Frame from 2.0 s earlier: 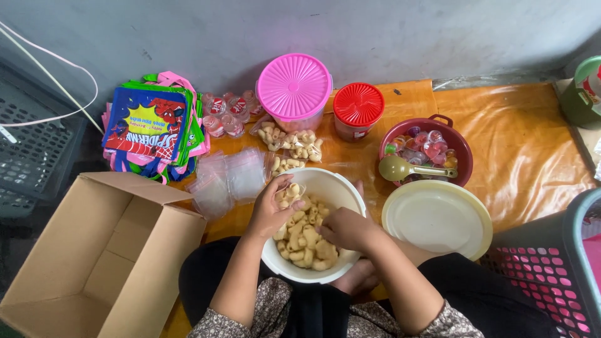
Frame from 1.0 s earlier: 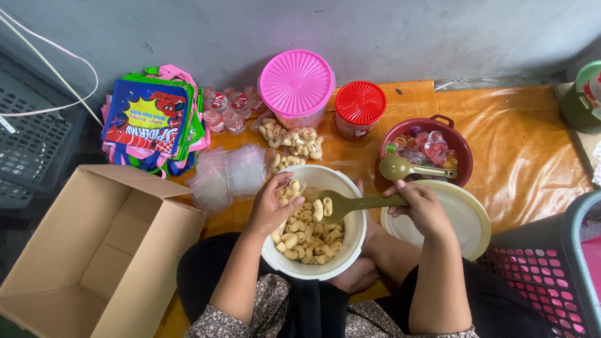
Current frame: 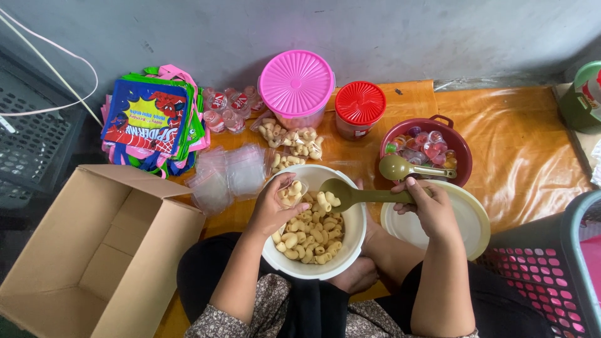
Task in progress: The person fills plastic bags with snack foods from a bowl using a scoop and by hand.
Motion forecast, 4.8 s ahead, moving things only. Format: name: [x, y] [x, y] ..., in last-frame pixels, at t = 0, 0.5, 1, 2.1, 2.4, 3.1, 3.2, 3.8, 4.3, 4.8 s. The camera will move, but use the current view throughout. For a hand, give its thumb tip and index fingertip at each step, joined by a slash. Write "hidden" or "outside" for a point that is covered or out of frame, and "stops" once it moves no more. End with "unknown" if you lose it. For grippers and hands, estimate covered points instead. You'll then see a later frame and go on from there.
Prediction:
olive green plastic scoop: [366, 196] [361, 195] [340, 187] [343, 235] [352, 220] [340, 193] [332, 193] [331, 204] [320, 243] [320, 243]
small clear plastic bag of snacks: [291, 193] [291, 193] [291, 195] [291, 205] [286, 205] [287, 199] [289, 198] [285, 209] [287, 217] [296, 226]
left hand: [309, 209]/[294, 175] [309, 210]/[294, 175] [309, 211]/[293, 176] [302, 196]/[300, 188] [291, 188]/[293, 186] [306, 207]/[290, 172] [305, 210]/[286, 174] [283, 188]/[289, 179] [290, 199]/[297, 182] [300, 211]/[312, 184]
right hand: [412, 177]/[397, 187] [415, 176]/[399, 186] [377, 210]/[365, 210] [344, 219]/[344, 231] [389, 192]/[380, 205] [388, 193]/[371, 199] [373, 201]/[358, 208] [336, 216]/[337, 215] [305, 216]/[305, 193] [310, 214]/[304, 203]

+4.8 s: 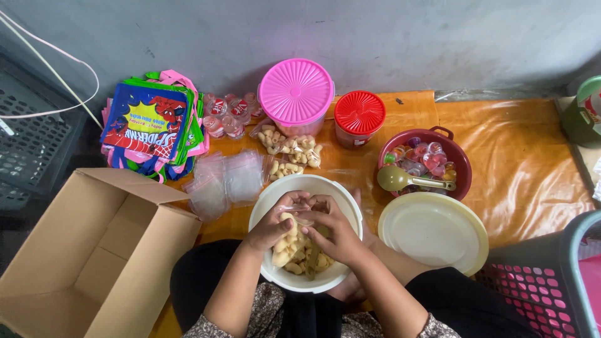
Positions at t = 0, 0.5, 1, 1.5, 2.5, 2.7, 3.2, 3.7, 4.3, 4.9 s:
small clear plastic bag of snacks: [288, 237] [292, 244] [304, 215] [305, 219] [297, 231] [296, 228] [293, 226] [294, 226] [297, 219] [295, 213]
left hand: [292, 222]/[307, 193] [281, 217]/[306, 193] [313, 235]/[306, 203] [314, 241]/[310, 201] [303, 214]/[302, 211] [301, 207]/[302, 202] [290, 201]/[299, 201] [292, 202]/[300, 202] [291, 202]/[298, 201] [293, 200]/[294, 203]
right hand: [303, 225]/[297, 213] [307, 223]/[299, 219] [317, 208]/[324, 202] [315, 206]/[314, 203] [308, 220]/[312, 209] [311, 216]/[315, 211] [313, 212]/[316, 207] [311, 215]/[311, 209] [314, 214]/[313, 214] [306, 211]/[308, 203]

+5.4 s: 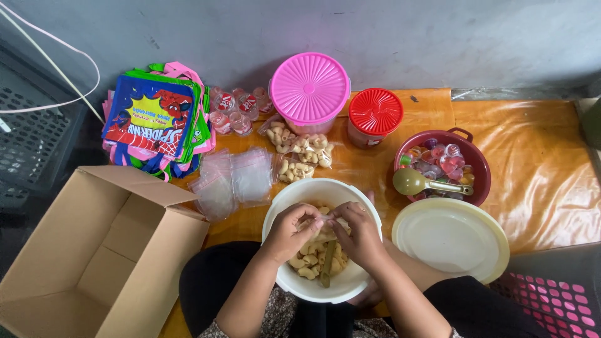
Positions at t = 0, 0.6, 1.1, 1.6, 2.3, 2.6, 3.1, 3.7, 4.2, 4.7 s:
small clear plastic bag of snacks: [319, 230] [320, 235] [321, 234] [317, 233] [305, 223] [303, 222] [324, 233] [321, 218] [320, 235] [298, 145]
left hand: [322, 221]/[321, 219] [321, 222]/[323, 224] [324, 223]/[325, 223] [316, 216]/[319, 220] [285, 201]/[289, 203] [280, 198]/[283, 199] [328, 228]/[329, 224] [325, 237]/[319, 227] [294, 200]/[298, 204] [255, 195]/[260, 192]
right hand: [328, 221]/[327, 220] [327, 226]/[328, 224] [326, 226]/[328, 225] [324, 222]/[325, 220] [326, 221]/[328, 219] [329, 220]/[332, 221] [337, 214]/[337, 216] [322, 224]/[325, 223] [332, 222]/[333, 229] [332, 157]/[338, 140]

